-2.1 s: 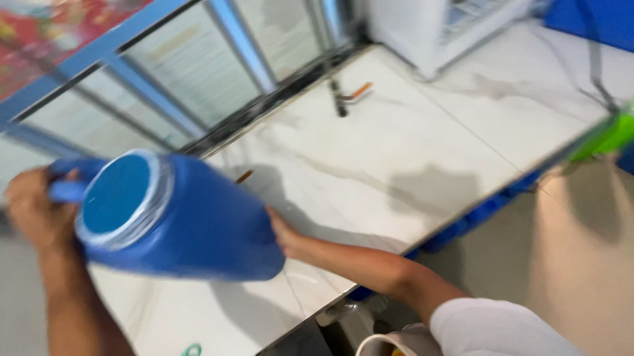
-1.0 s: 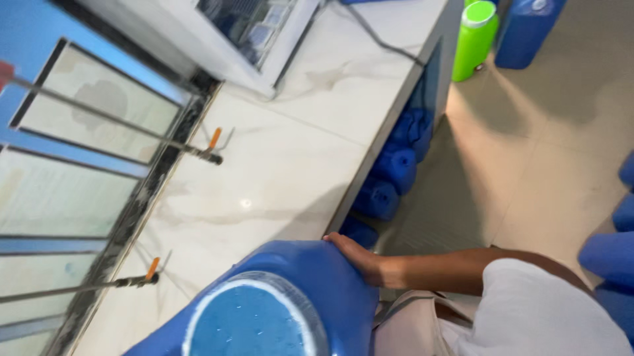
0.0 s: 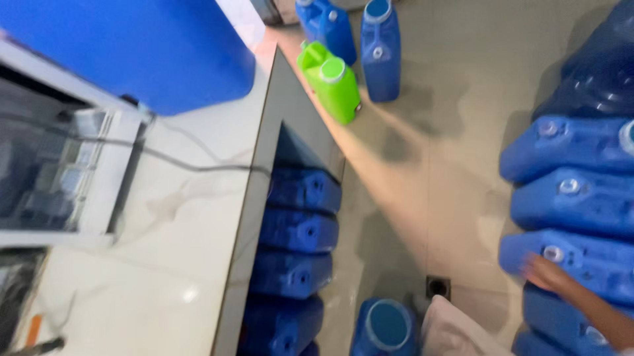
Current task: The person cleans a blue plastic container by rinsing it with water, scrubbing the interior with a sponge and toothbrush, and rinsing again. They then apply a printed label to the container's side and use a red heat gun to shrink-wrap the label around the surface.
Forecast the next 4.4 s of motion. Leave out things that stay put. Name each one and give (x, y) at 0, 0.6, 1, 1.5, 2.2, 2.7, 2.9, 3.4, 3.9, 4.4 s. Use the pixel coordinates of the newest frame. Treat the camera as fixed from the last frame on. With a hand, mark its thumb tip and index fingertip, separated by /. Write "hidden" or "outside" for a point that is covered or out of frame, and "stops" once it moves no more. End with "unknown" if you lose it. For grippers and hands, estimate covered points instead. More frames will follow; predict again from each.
blue jerrycan with sealed cap: (384, 331) (395, 216) (430, 73) (439, 12) hidden hidden hidden hidden hidden hidden
left hand: (414, 334)/(408, 335) (416, 231)/(410, 236) (438, 74)/(423, 67) (372, 149)/(371, 144) outside outside outside outside outside outside
right hand: (503, 242)/(499, 249) (558, 211)/(546, 222) (615, 195)/(603, 211) (469, 119)/(465, 128) outside outside outside outside outside outside

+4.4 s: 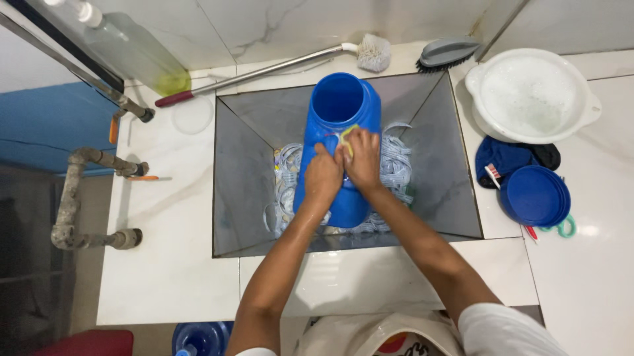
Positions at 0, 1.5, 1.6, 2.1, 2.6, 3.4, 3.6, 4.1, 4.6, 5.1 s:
open blue jerrycan: (339, 150) (301, 172) (303, 172) (315, 169) (327, 167) (326, 171) (329, 179) (324, 177) (303, 182) (302, 180)
yellow and green sponge: (349, 138) (347, 188) (313, 191) (303, 136) (322, 96) (356, 112) (326, 120) (349, 120) (323, 145) (315, 154)
left hand: (340, 146)/(322, 153) (255, 169)/(253, 182) (256, 170)/(254, 183) (269, 165)/(266, 178) (281, 161)/(278, 171) (311, 149)/(292, 137) (314, 157)/(304, 143) (319, 171)/(309, 152) (265, 156)/(261, 149) (263, 147)/(260, 150)
right hand: (355, 138)/(361, 125) (344, 179)/(340, 165) (329, 183)/(322, 171) (311, 159)/(314, 139) (332, 123)/(332, 113) (354, 122)/(353, 113) (328, 108)/(332, 107) (354, 110)/(341, 113) (329, 148)/(336, 134) (314, 161)/(329, 145)

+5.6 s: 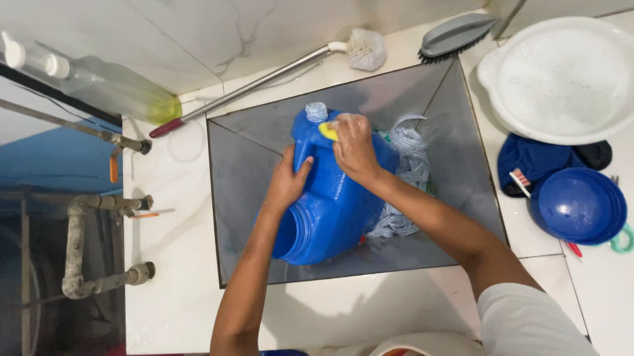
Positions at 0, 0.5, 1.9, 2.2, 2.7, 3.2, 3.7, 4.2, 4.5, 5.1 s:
open blue jerrycan: (329, 188) (345, 169) (366, 198) (373, 194) (381, 189) (367, 187) (346, 204) (364, 175) (372, 164) (372, 165)
yellow and green sponge: (329, 131) (538, 53) (409, 212) (412, 212) (417, 213) (423, 213) (473, 149) (534, 70) (549, 84) (549, 84)
orange valve lever: (113, 168) (113, 168) (113, 168) (113, 168) (113, 168) (113, 168) (113, 168) (113, 168) (113, 168) (133, 156)
left hand: (311, 156)/(299, 142) (327, 128)/(306, 115) (361, 204)/(356, 203) (382, 241)/(379, 242) (383, 250)/(380, 253) (366, 222)/(366, 220) (344, 216)/(344, 209) (351, 168)/(335, 158) (361, 144)/(348, 148) (131, 126)/(134, 139)
right hand: (342, 141)/(340, 126) (530, 60)/(538, 39) (409, 185)/(390, 181) (406, 173)/(391, 165) (391, 177)/(371, 170) (439, 169)/(422, 159) (439, 215)/(423, 204) (517, 72)/(525, 34) (384, 92)/(387, 70) (384, 104)/(391, 89)

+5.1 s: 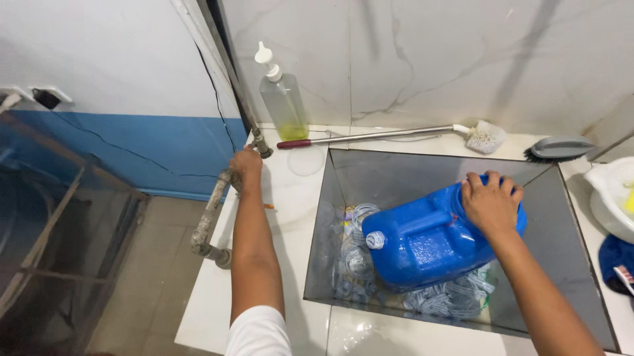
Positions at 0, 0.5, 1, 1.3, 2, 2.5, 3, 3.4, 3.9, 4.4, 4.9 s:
open blue jerrycan: (438, 235) (426, 236) (402, 235) (400, 232) (407, 230) (418, 215) (416, 215) (390, 230) (402, 221) (410, 219) (432, 227)
red and white toothbrush: (628, 284) (628, 284) (628, 284) (628, 284) (628, 284) (628, 284) (628, 284) (628, 284) (617, 303) (476, 221) (468, 215)
left hand: (245, 134)/(238, 145) (370, 183)/(356, 176) (389, 212)/(371, 213) (373, 215)/(355, 212) (379, 218)/(366, 207) (416, 180)/(409, 165) (410, 182)/(399, 174) (361, 206)/(347, 209) (379, 195)/(363, 195) (403, 205)/(387, 197) (430, 219)/(416, 206)
right hand: (466, 185)/(472, 176) (445, 172)/(453, 167) (385, 119)/(388, 119) (383, 139)/(376, 143) (397, 136)/(390, 148) (392, 142)/(386, 149) (393, 148)/(389, 160) (387, 148)/(386, 154) (606, 300)/(612, 302) (480, 246)/(473, 212) (468, 256)/(465, 222)

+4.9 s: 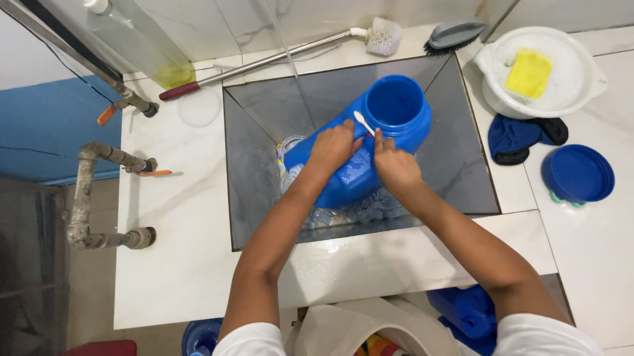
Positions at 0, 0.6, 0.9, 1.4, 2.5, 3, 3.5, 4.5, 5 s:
open blue jerrycan: (359, 146) (356, 142) (353, 148) (337, 145) (345, 154) (360, 154) (338, 154) (354, 146) (346, 156)
red and white toothbrush: (371, 131) (380, 127) (415, 104) (444, 139) (532, 164) stops
left hand: (355, 138)/(340, 129) (357, 129)/(343, 122) (352, 144)/(338, 138) (323, 136)/(309, 134) (303, 123)/(300, 121) (95, 107)/(96, 104) (323, 146)/(305, 146) (351, 116)/(333, 105) (316, 146)/(321, 149)
right hand: (392, 166)/(385, 134) (395, 159)/(391, 130) (411, 131)/(413, 112) (447, 163)/(446, 146) (335, 86)/(331, 67) (395, 92)/(383, 84) (307, 63)/(311, 74) (306, 52)/(307, 61) (327, 136)/(319, 106)

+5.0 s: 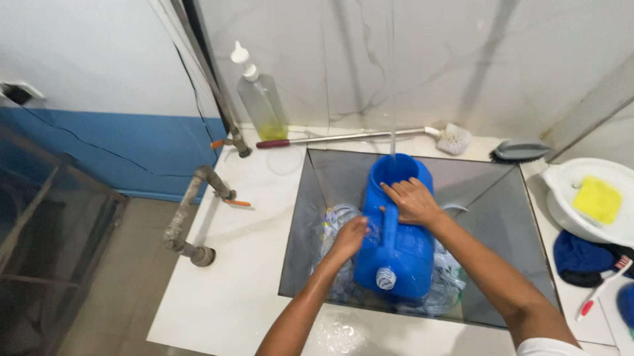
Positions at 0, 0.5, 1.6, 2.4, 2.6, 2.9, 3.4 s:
open blue jerrycan: (396, 232) (333, 146) (333, 159) (440, 149) (424, 174) (401, 232) (447, 265)
left hand: (366, 217)/(369, 221) (274, 222)/(295, 216) (199, 219)/(232, 208) (512, 68)/(484, 39) (344, 91)/(324, 74) (410, 233)/(402, 220) (440, 293)/(444, 286)
right hand: (382, 209)/(380, 181) (346, 46)/(363, 31) (404, 99)/(418, 94) (436, 177)/(428, 159) (484, 177)/(505, 159) (412, 215)/(434, 185) (461, 302)/(454, 309)

